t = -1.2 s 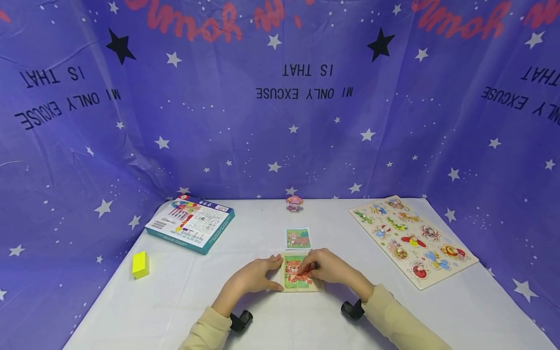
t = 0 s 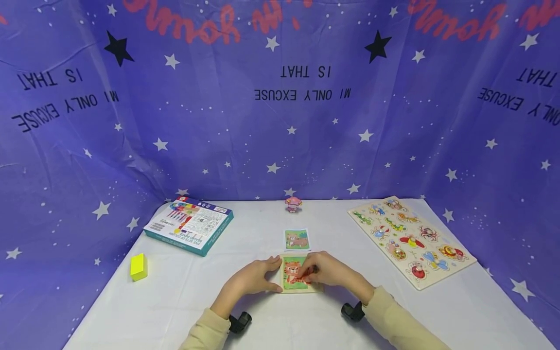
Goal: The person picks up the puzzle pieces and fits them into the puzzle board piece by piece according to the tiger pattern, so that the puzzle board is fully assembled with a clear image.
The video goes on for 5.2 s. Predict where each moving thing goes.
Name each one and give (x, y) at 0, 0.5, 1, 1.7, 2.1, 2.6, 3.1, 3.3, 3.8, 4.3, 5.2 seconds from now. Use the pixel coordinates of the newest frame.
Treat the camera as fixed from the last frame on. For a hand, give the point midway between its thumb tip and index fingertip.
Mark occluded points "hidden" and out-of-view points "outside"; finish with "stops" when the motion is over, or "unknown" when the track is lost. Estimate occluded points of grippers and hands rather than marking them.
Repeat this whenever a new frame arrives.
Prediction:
red and green corner puzzle piece: hidden (374, 296) (374, 296) (374, 292) (373, 292) (374, 294) (373, 291) (370, 294) (350, 285) (332, 279) (313, 280)
right hand: (300, 280) (320, 274) (350, 285) (366, 295) (370, 296) (373, 299) (370, 297) (365, 294) (347, 282) (330, 278) (310, 280)

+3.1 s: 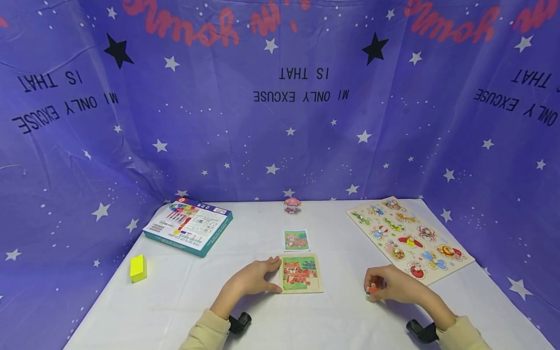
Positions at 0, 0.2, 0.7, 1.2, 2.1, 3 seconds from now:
red and green corner puzzle piece: (372, 291) (369, 293) (349, 285) (332, 279) (312, 280) (312, 281)
right hand: (369, 296) (364, 293) (346, 282) (329, 277) (309, 280) (309, 280)

